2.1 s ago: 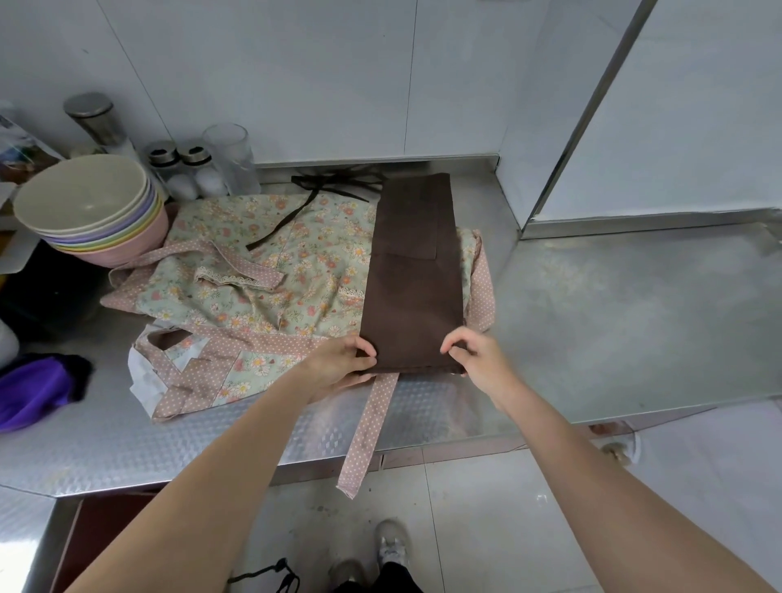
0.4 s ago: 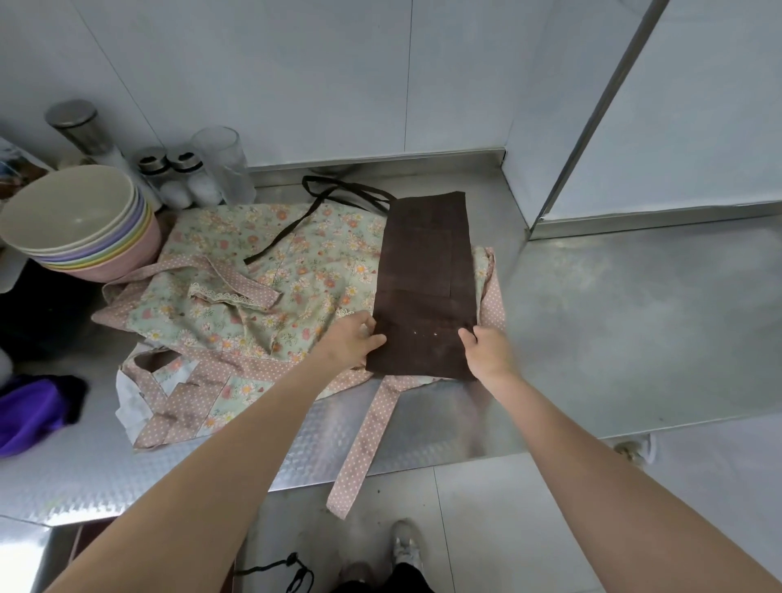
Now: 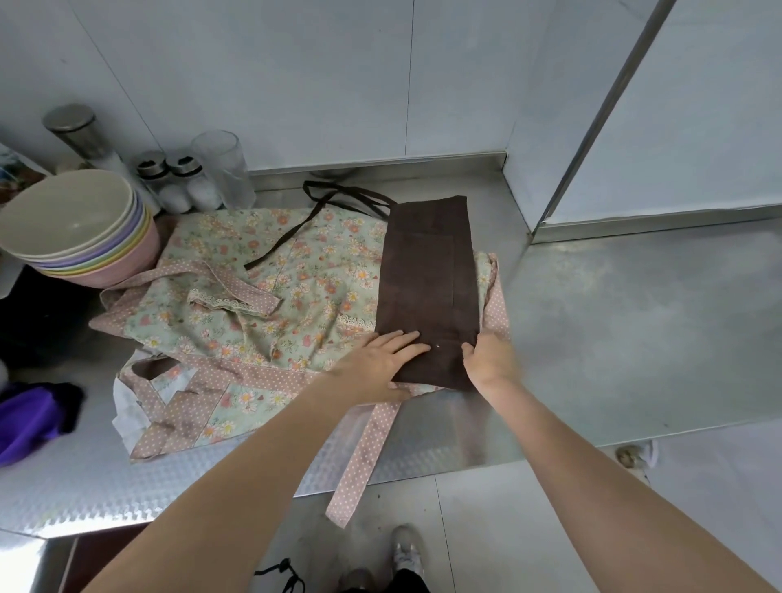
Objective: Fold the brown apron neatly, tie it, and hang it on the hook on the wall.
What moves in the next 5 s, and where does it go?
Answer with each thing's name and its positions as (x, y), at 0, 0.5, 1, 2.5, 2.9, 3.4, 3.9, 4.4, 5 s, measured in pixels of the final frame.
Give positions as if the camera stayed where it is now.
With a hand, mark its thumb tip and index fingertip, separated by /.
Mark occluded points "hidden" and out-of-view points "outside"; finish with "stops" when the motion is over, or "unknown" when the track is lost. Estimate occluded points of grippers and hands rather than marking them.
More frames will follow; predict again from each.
brown apron: (428, 293) (429, 285) (433, 288) (438, 277) (434, 275) (433, 272) (434, 267) (435, 311) (430, 326)
left hand: (416, 387)/(429, 339) (385, 345)/(388, 334) (379, 310)/(377, 325) (402, 325)/(405, 310) (388, 283)/(381, 300) (432, 321)/(434, 278) (407, 275)/(407, 257) (406, 293)/(386, 296) (414, 310)/(395, 287)
right hand: (470, 340)/(480, 337) (462, 357)/(457, 336) (478, 321)/(478, 345) (485, 332)/(470, 306) (474, 276)/(479, 290) (456, 282)/(474, 251) (468, 289)/(459, 283) (460, 291)/(482, 311) (399, 268)/(412, 280)

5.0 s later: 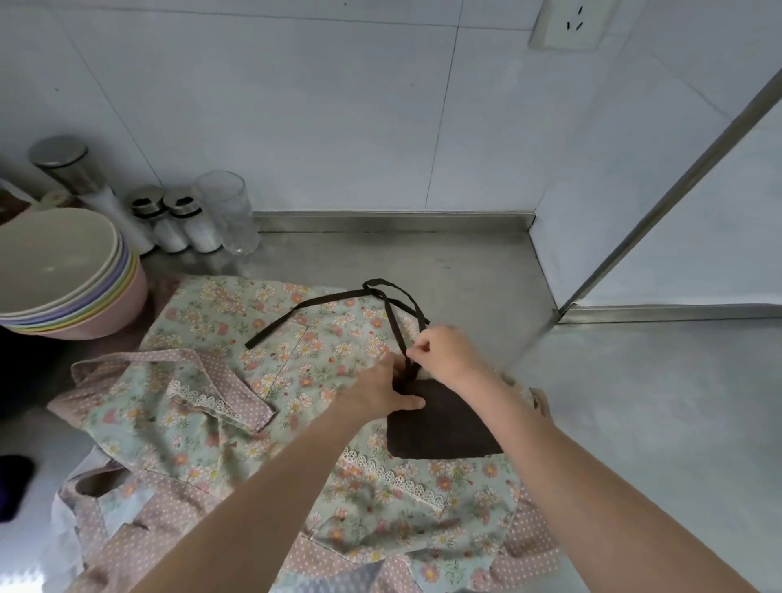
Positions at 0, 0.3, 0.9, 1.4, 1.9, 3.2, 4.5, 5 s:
brown apron: (440, 421) (438, 420) (447, 365) (465, 282) (429, 388) (501, 308) (492, 273) (447, 356)
left hand: (422, 400)/(403, 364) (418, 399)/(400, 360) (415, 361)/(414, 355) (437, 299)/(452, 290) (412, 358)/(417, 356) (438, 326)/(442, 327) (417, 251)/(439, 298) (451, 288)/(451, 317)
right hand: (410, 348)/(423, 365) (410, 350)/(412, 361) (556, 258)/(543, 267) (493, 379)/(486, 380) (466, 326)/(455, 349) (529, 277)/(519, 276) (508, 265)/(514, 293) (475, 367)/(478, 364)

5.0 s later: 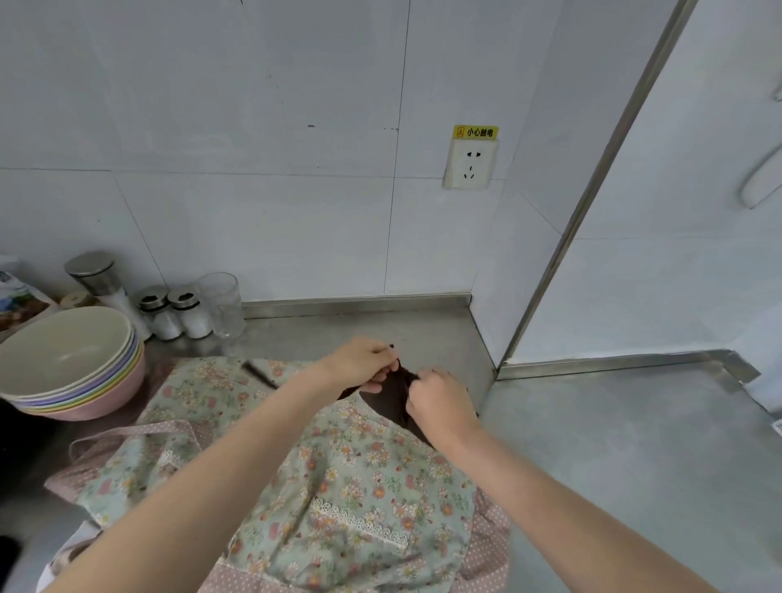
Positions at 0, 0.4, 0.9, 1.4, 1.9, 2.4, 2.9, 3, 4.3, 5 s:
brown apron: (397, 401) (378, 505) (383, 499) (387, 508) (391, 506) stops
left hand: (396, 349)/(396, 368) (402, 428)/(399, 443) (407, 417)/(401, 436) (403, 428)/(403, 448) (386, 407)/(400, 428) (405, 425)/(402, 432) (376, 409)/(377, 405) (381, 402)/(387, 401) (405, 398)/(411, 424) (414, 409)/(411, 426)
right hand: (421, 410)/(422, 407) (389, 456)/(383, 479) (393, 451)/(394, 439) (409, 409)/(402, 423) (404, 413)/(403, 409) (400, 442)/(405, 434) (420, 439)/(427, 468) (421, 451)/(432, 475) (409, 425)/(405, 429) (409, 415)/(400, 415)

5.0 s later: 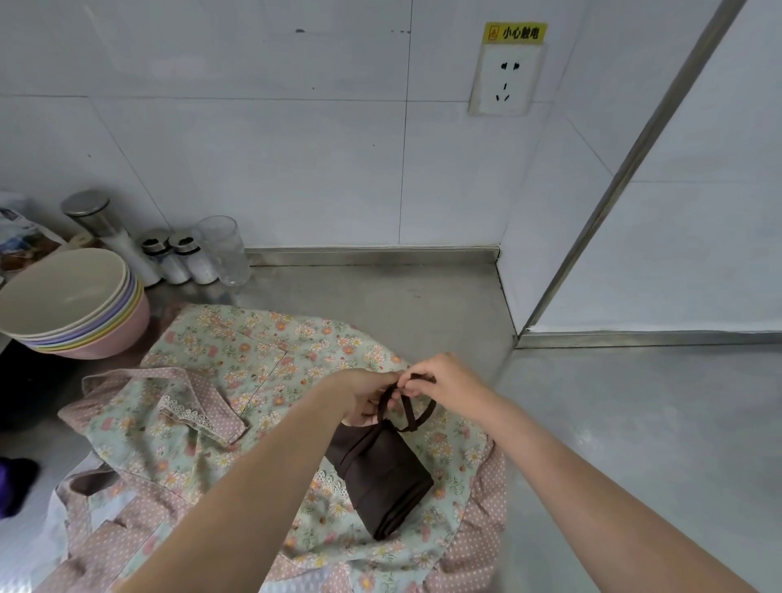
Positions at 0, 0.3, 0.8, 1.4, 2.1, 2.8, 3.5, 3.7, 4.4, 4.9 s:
brown apron: (379, 474) (378, 471) (380, 470) (376, 466) (383, 466) (384, 462) (425, 416) (480, 422) outside hidden
left hand: (411, 377)/(405, 395) (382, 377)/(386, 389) (406, 371)/(404, 380) (391, 375)/(398, 383) (399, 371)/(400, 382) (394, 361)/(398, 373) (391, 408)/(384, 391) (447, 413)/(451, 390) outside unknown
right hand: (402, 384)/(395, 382) (407, 377)/(392, 378) (403, 371)/(404, 374) (403, 380)/(397, 381) (410, 372)/(399, 367) (402, 403)/(397, 383) (425, 324)/(417, 329) (485, 304)/(473, 287) unknown

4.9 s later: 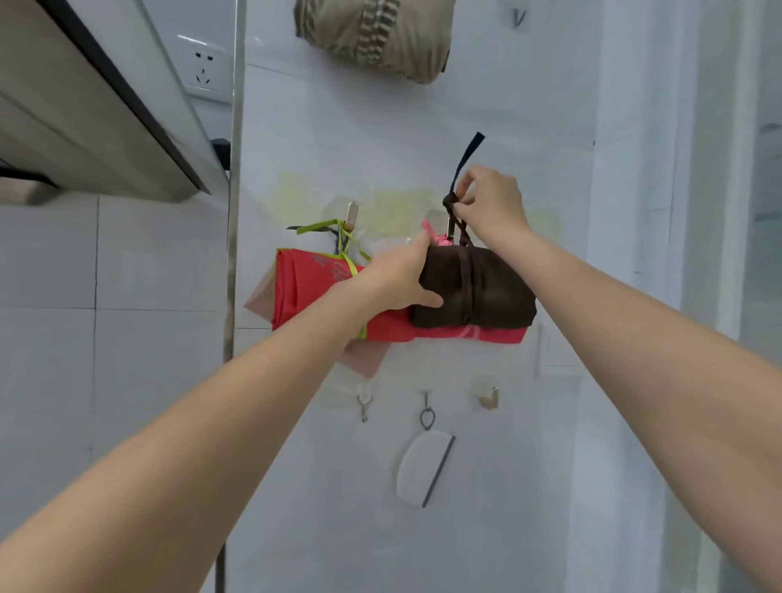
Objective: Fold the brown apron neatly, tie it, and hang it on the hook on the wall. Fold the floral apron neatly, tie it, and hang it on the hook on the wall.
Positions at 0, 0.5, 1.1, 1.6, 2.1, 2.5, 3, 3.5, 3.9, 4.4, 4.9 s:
brown apron: (472, 287) (474, 315) (473, 339) hidden hidden hidden hidden hidden hidden outside outside
left hand: (442, 302)/(430, 249) (441, 314)/(437, 267) (371, 325)/(379, 284) outside unknown
right hand: (461, 205)/(458, 197) (457, 228)/(459, 207) (411, 305)/(409, 283) outside outside unknown

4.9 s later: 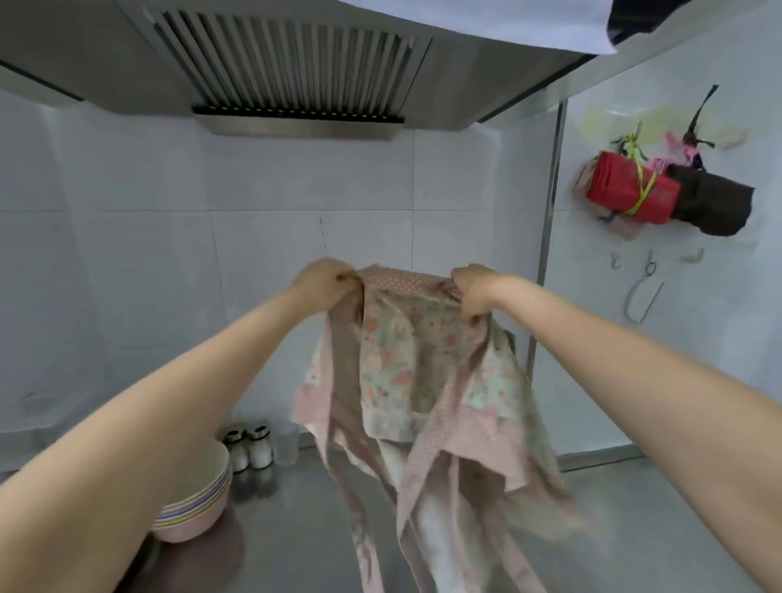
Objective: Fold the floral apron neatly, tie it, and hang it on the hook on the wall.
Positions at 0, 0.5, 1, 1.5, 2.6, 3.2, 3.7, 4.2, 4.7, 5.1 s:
floral apron with pink trim: (428, 410) (367, 373) (392, 438) (319, 356) (434, 578) (428, 584) (412, 590) (416, 590) outside outside
left hand: (354, 278)/(348, 291) (247, 266)/(257, 262) (255, 316)/(269, 305) (242, 229)/(259, 216) (309, 588)/outside (369, 542)/(377, 525) (431, 591)/(453, 574) (435, 577)/(460, 558) (388, 558)/(388, 527) outside/(370, 537)
right hand: (461, 315)/(457, 291) (474, 245)/(463, 249) (477, 326)/(484, 323) (432, 392)/(430, 391) (344, 395)/(333, 389) (463, 480)/(461, 487) (526, 514)/(530, 528) (505, 514)/(517, 517) (509, 570)/(519, 552) (444, 535)/(455, 518)

